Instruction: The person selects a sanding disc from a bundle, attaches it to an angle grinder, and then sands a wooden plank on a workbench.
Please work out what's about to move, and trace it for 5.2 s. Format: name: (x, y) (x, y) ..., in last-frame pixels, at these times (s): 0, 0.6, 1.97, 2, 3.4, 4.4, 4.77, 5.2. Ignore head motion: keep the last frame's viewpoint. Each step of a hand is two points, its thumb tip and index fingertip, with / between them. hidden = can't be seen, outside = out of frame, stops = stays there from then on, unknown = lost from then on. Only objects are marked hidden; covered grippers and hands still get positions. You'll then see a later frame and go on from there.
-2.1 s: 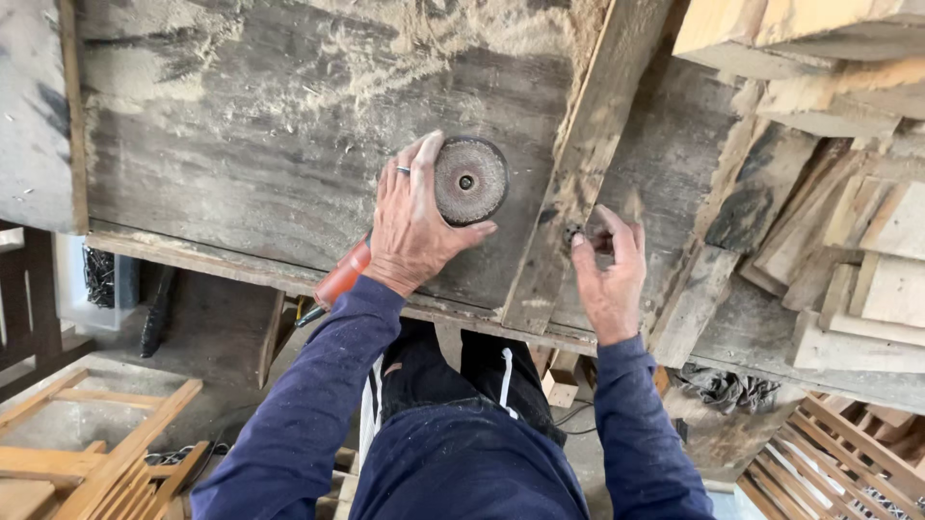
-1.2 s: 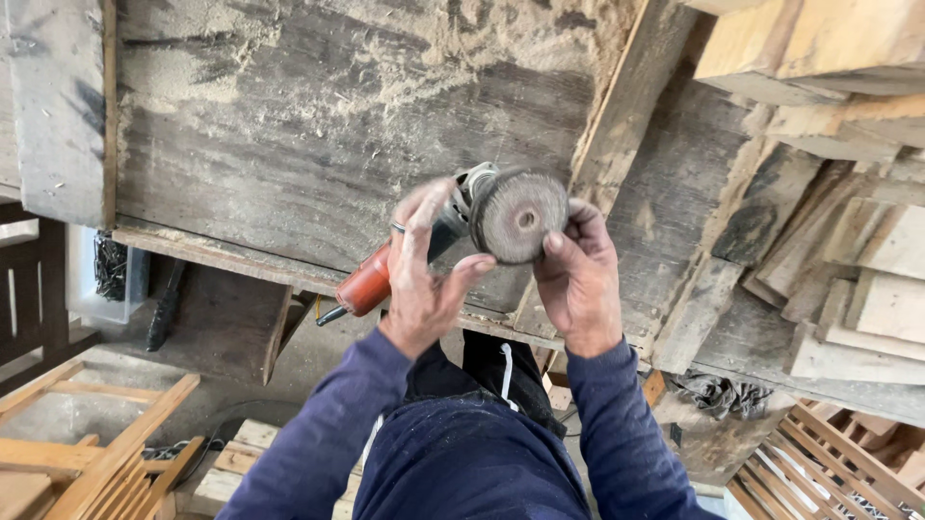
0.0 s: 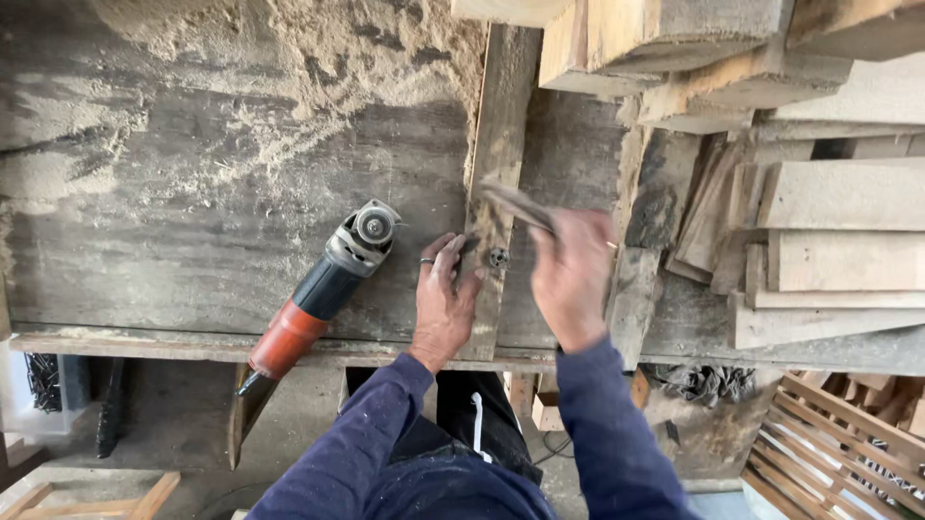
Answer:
stack of worn sanding discs: (517, 207) (514, 248) (430, 372) (433, 372) (461, 331) (473, 325) (472, 334) (475, 323)
left hand: (477, 277)/(461, 241) (464, 258)/(488, 233) (327, 403)/(401, 316) (327, 403)/(404, 316) (430, 370)/(425, 317) (421, 355)/(397, 346) (437, 386)/(436, 340) (386, 336)/(413, 338)
right hand: (538, 223)/(545, 212) (549, 265)/(538, 235) (454, 377)/(476, 350) (456, 375)/(480, 348) (516, 328)/(531, 306) (534, 326)/(546, 269) (507, 333)/(510, 278) (509, 331)/(520, 283)

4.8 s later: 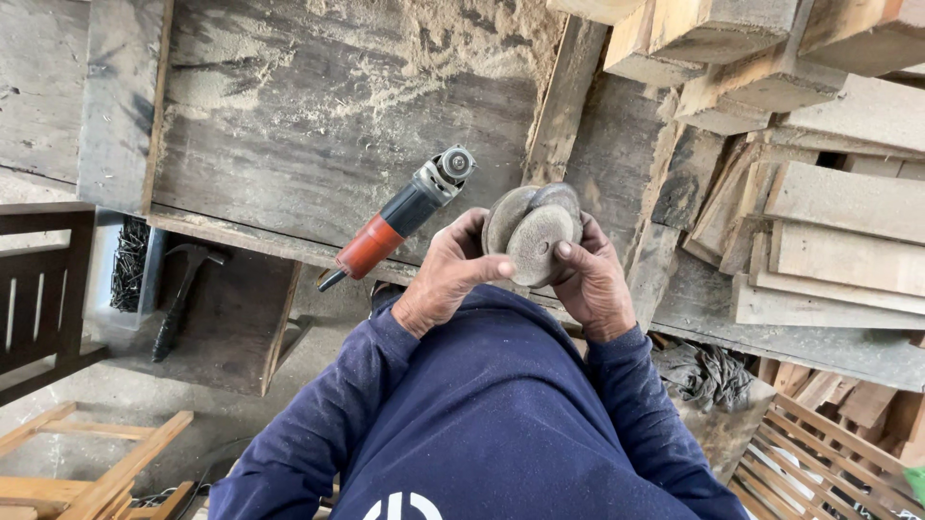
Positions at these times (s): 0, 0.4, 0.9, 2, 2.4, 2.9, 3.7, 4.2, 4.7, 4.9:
stack of worn sanding discs: (536, 235) (537, 232) (539, 229) (575, 245) (543, 267) (537, 267) (546, 277) (546, 281) (533, 269) (527, 269)
single worn sanding disc: hidden hidden (462, 242) (494, 207) (470, 256) (436, 296) (447, 253) stops
left hand: (510, 260)/(510, 233) (471, 226)/(489, 234) (476, 243)/(487, 237) (460, 232)/(469, 223) (432, 241)/(435, 245) (467, 253)/(458, 267) (519, 240)/(536, 233) (510, 231)/(542, 245) (500, 223)/(535, 231) (496, 222)/(532, 231)
right hand: (562, 241)/(567, 205) (561, 243)/(573, 212) (567, 240)/(578, 206) (594, 259)/(595, 226) (557, 273)/(564, 258) (558, 274)/(567, 256) (562, 281)/(568, 250) (573, 260)/(561, 241) (549, 273)/(544, 253) (541, 273)/(543, 254)

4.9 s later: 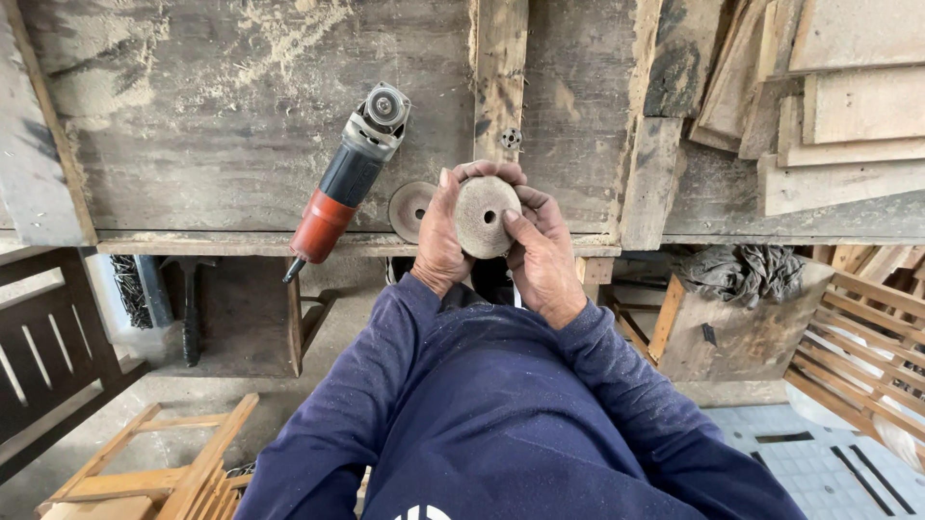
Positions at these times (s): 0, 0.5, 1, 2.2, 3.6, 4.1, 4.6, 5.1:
stack of worn sanding discs: (487, 217) (507, 197) (502, 91) stops
single worn sanding disc: (415, 212) (415, 212) (415, 212) (617, 230) hidden hidden hidden hidden
left hand: (440, 169)/(488, 169) (482, 199)/(476, 178) (479, 94)/(463, 79) (638, 213)/(639, 201) (492, 287)/(540, 246) (523, 288)/(552, 232) (530, 261)/(546, 214) (511, 276)/(529, 229)
right hand: (513, 213)/(514, 190) (528, 195)/(534, 176) (524, 91)/(538, 76) (627, 245)/(622, 229) (510, 362)/(511, 349) (486, 459)/(489, 447) (526, 490)/(527, 479) (494, 451)/(498, 440)

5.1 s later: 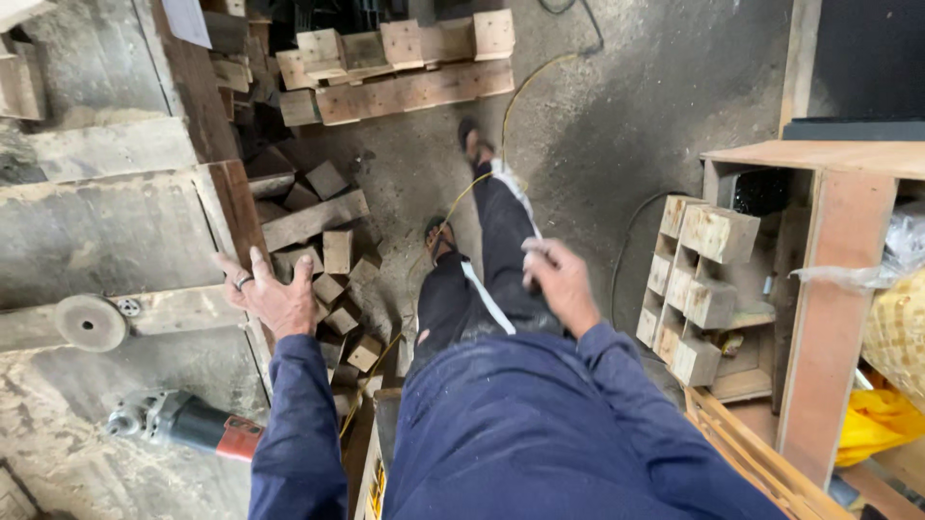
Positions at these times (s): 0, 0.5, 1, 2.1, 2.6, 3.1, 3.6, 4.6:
left hand: (311, 261)/(257, 249) (314, 270)/(275, 257) (570, 189)/(562, 177) outside outside outside outside outside
right hand: (531, 259)/(524, 249) (503, 280)/(504, 267) (692, 175)/(689, 160) outside outside outside outside outside

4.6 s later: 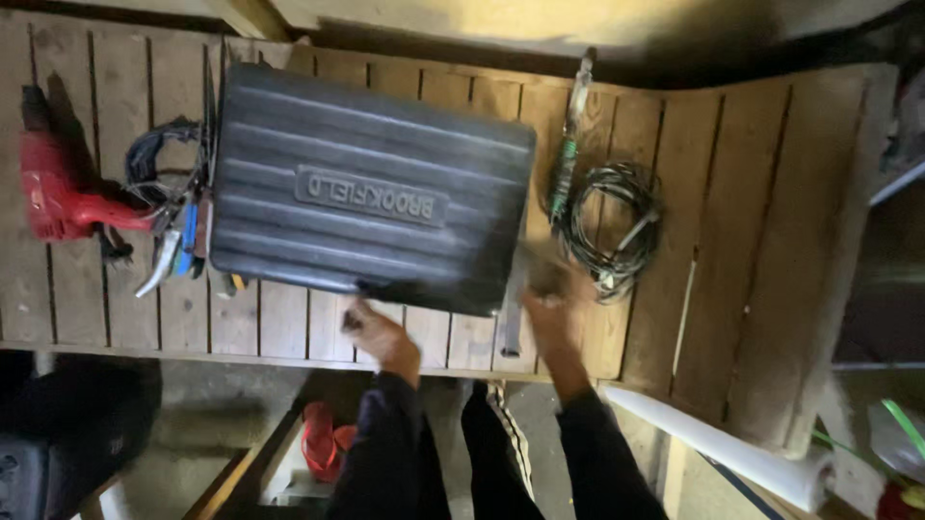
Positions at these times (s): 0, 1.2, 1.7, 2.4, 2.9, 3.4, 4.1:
black ribbed tool case: (370, 191) (415, 219) (413, 206) (397, 215) (377, 210) (374, 203) (411, 190)
small clear plastic packet: (546, 274) (561, 303) stops
left hand: (382, 280)/(383, 278) (291, 322)/(304, 307) (281, 296)/(283, 295) (257, 311)/(247, 316) (444, 320)/(452, 262) (223, 268)/(212, 260) (338, 242)/(316, 220)
right hand: (523, 289)/(558, 259) (507, 306)/(504, 298) (511, 315)/(508, 307) (493, 324)/(494, 316) (497, 324)/(497, 318) (531, 312)/(525, 298) (618, 172)/(640, 158)

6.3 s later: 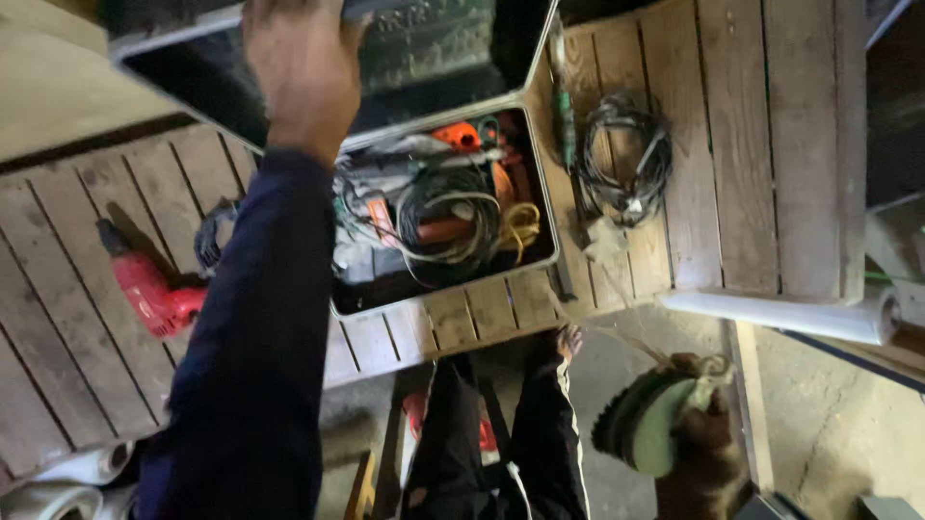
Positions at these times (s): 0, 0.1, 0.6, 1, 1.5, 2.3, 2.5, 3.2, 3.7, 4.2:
black ribbed tool case: (426, 181) (432, 183) (441, 216) (590, 243) (590, 243) hidden hidden hidden hidden hidden
bundle of sanding discs tied with white strip: (653, 419) (658, 421) (710, 405) (791, 479) outside outside outside outside outside outside
left hand: (356, 31)/outside (375, 133)/(358, 82) (453, 328)/(447, 308) (666, 400)/(659, 361) outside outside outside outside outside outside
right hand: (693, 419)/(684, 364) (695, 419)/(690, 368) (740, 410)/(735, 367) (815, 492)/(826, 464) outside outside outside outside outside outside

